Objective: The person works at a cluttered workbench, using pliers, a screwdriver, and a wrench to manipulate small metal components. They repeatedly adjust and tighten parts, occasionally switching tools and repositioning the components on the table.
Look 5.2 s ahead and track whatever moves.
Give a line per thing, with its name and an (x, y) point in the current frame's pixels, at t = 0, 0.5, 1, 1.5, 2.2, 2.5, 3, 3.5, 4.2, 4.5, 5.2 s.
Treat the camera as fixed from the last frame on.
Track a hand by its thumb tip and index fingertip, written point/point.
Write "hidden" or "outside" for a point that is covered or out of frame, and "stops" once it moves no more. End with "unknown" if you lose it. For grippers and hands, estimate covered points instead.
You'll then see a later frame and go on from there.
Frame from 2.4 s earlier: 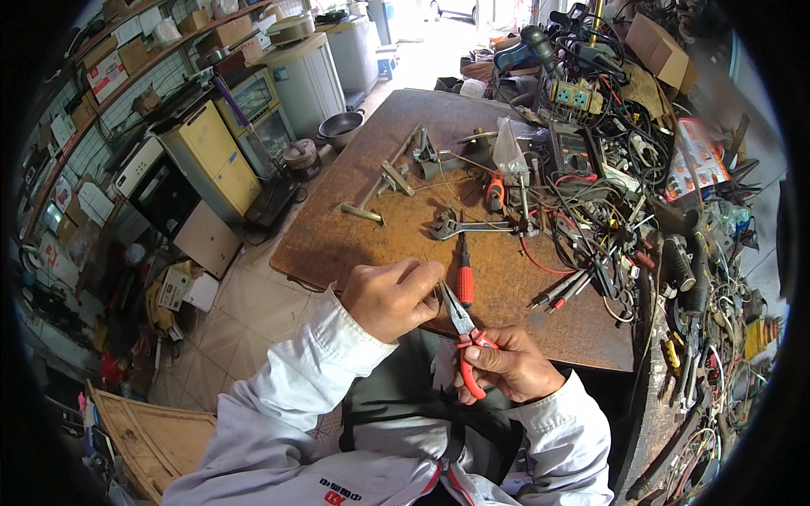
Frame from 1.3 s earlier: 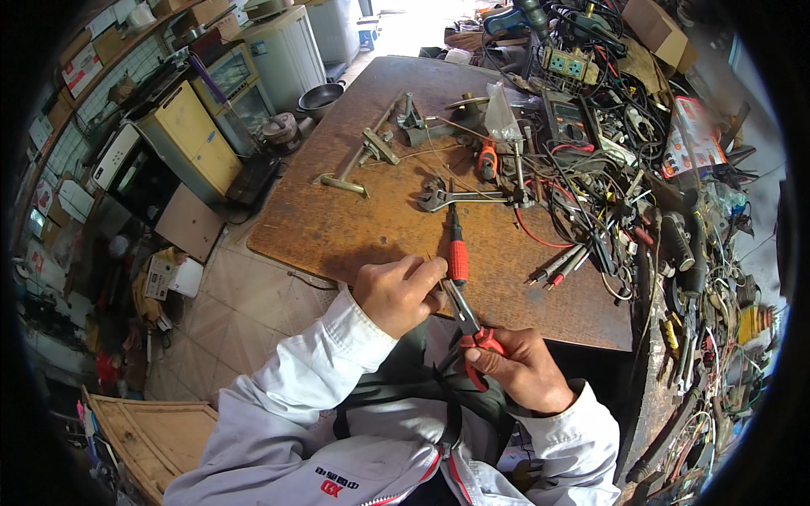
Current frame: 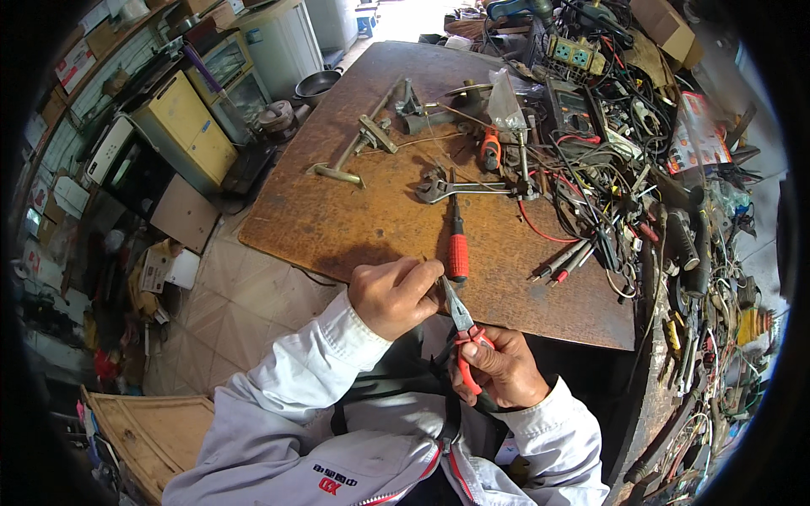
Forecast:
red-handled needle-nose pliers: (468, 334) (467, 335) (531, 276) (496, 239) (505, 243) stops
small brass valve fitting with wire: (437, 290) (439, 289) (433, 287) (425, 286) (416, 268) (420, 269) (420, 270) (419, 270) (419, 267) stops
long black-handled flat screwdriver: hidden hidden hidden hidden (505, 332) (475, 343) (482, 341) (479, 339) (478, 334) (471, 334) (454, 337)
left hand: (432, 289)/(437, 267) (431, 288)/(436, 269) (435, 283)/(433, 268) (432, 284)/(429, 268) (435, 270)/(427, 249) (432, 273)/(427, 251) (435, 273)/(428, 251) (433, 274)/(428, 252) (431, 272)/(427, 250) (430, 270)/(426, 247) (429, 265)/(423, 242)
right hand: (470, 344)/(454, 352) (467, 346)/(450, 353) (516, 293)/(539, 285) (500, 253)/(529, 244) (513, 353)/(507, 347) (483, 363)/(466, 365) (484, 365)/(487, 354) (485, 363)/(481, 355) (479, 360)/(485, 338) (468, 361)/(478, 339) (447, 365)/(461, 343)

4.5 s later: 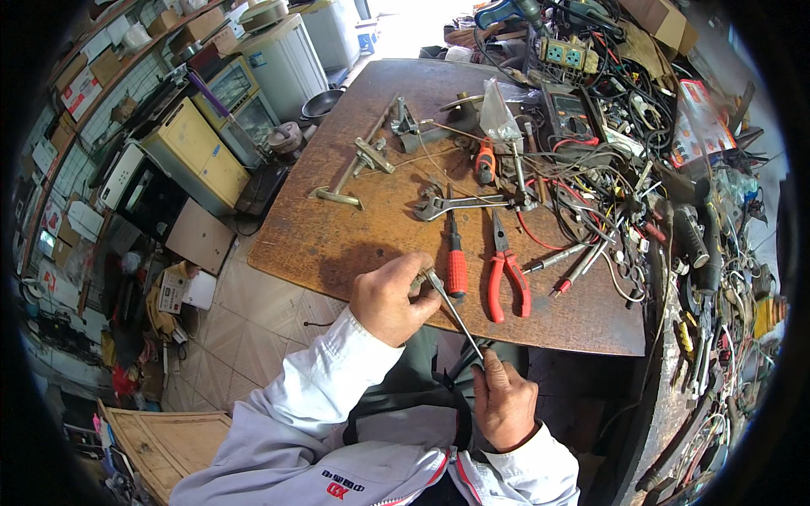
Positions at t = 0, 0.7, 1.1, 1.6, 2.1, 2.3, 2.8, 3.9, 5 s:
long black-handled flat screwdriver: (476, 347) (459, 350) (483, 347) (480, 346) (474, 351) (468, 351) (470, 355) (449, 346) (438, 337)
right hand: (474, 373)/(483, 351) (452, 378)/(466, 357) (480, 373)/(488, 353) (480, 370)/(487, 351) (473, 377)/(475, 364) (465, 375)/(468, 366) (460, 378)/(464, 368) (444, 399)/(453, 360) (437, 385)/(441, 350)

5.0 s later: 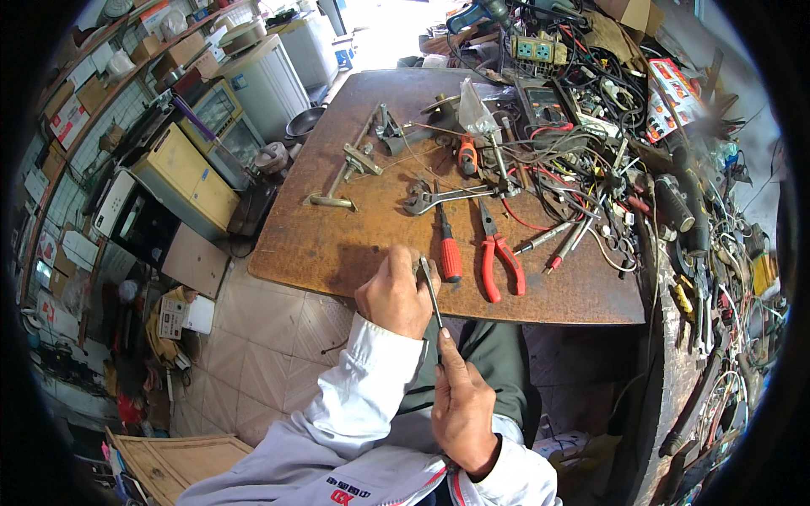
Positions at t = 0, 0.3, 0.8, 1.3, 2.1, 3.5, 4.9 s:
small brass valve fitting with wire: (419, 272) (420, 270) (415, 270) (407, 270) (405, 267) (404, 314) (390, 322)
long black-handled flat screwdriver: (440, 326) (444, 322) (450, 324) (439, 324) (431, 329) (440, 365) (458, 359)
left hand: (433, 265)/(410, 257) (434, 267)/(412, 258) (432, 279)/(413, 260) (422, 275)/(405, 262) (425, 272)/(401, 263) (423, 318)/(396, 310) (416, 326)/(390, 320)
right hand: (445, 374)/(444, 339) (451, 372)/(450, 335) (456, 371)/(457, 331) (446, 372)/(445, 335) (440, 377)/(439, 344) (447, 403)/(448, 370) (462, 395)/(466, 367)

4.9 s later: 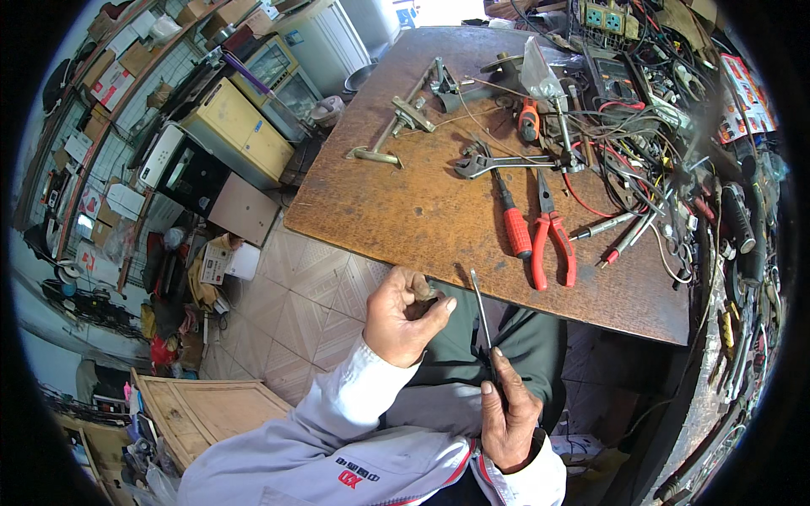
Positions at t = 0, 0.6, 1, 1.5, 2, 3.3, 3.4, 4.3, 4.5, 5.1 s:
small brass valve fitting with wire: (424, 293) (456, 308) (476, 307) (474, 320) (451, 305) (453, 300) (452, 299) (441, 286) stops
long black-handled flat screwdriver: (489, 344) (531, 310) (525, 299) (522, 298) (527, 303) (524, 300) (525, 305) (481, 348) (483, 341) (472, 349)
left hand: (451, 301)/(424, 292) (449, 288)/(467, 278) (472, 314)/(469, 268) (485, 340)/(479, 289) (469, 311)/(463, 285) (466, 310)/(456, 281) (462, 307)/(450, 280) (442, 297)/(441, 263) (441, 298)/(437, 264) (448, 296)/(441, 262)
right hand: (485, 384)/(496, 354) (496, 340)/(503, 325) (491, 322)/(495, 310) (500, 334)/(493, 315) (506, 328)/(497, 317) (508, 331)/(512, 308) (513, 339)/(521, 306) (481, 382)/(488, 355) (487, 376)/(490, 348) (469, 388)/(478, 356)

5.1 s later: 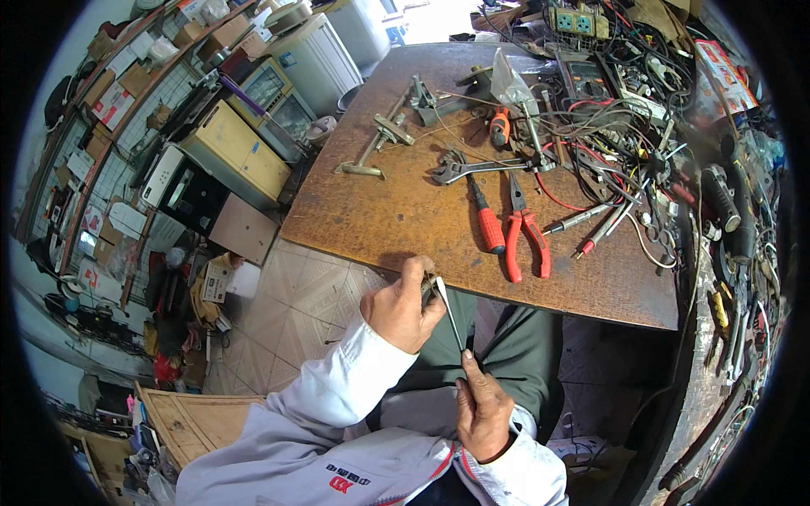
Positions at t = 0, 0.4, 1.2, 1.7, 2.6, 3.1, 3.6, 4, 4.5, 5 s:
long black-handled flat screwdriver: (459, 347) (468, 348) (463, 351) (458, 338) (461, 352) (460, 353) (458, 352) (457, 365) (460, 360) (461, 357)

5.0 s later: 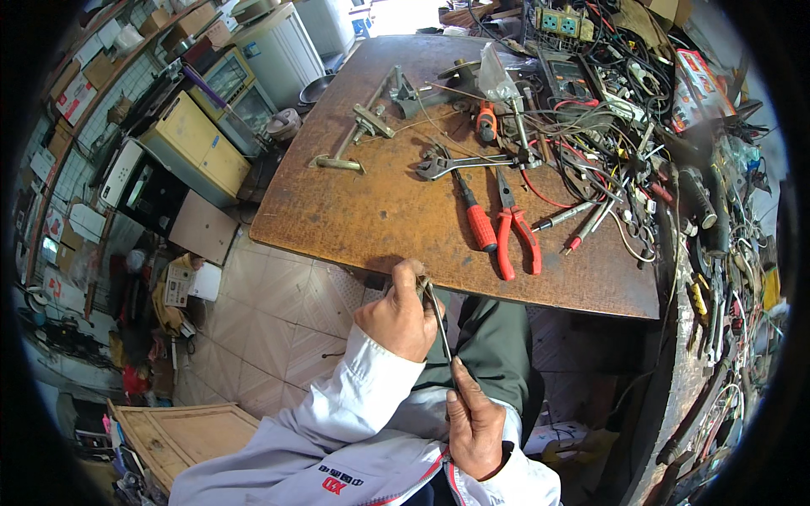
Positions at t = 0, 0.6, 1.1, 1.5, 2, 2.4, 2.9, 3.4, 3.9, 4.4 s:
small brass valve fitting with wire: (423, 287) (424, 318) (424, 292) (425, 293) (420, 290) (405, 288) (380, 208) (443, 164) (439, 157) (430, 139)
long black-handled flat screwdriver: (449, 357) (493, 353) (454, 363) (456, 362) (463, 369) (508, 339) (537, 171) hidden hidden hidden
left hand: (425, 295)/(413, 266) (431, 323)/(416, 298) (428, 301)/(415, 271) (426, 304)/(415, 272) (433, 297)/(414, 267) (424, 300)/(408, 270) (389, 228)/(384, 184) (448, 178)/(455, 134) (435, 168)/(435, 143) (417, 150)/(421, 128)
right hand: (447, 396)/(453, 366) (484, 393)/(487, 364) (459, 404)/(462, 374) (458, 403)/(461, 372) (465, 399)/(463, 369) (504, 375)/(514, 342) (534, 177)/(543, 149) (456, 171)/(449, 137) (457, 165)/(458, 124) (493, 154)/(495, 134)

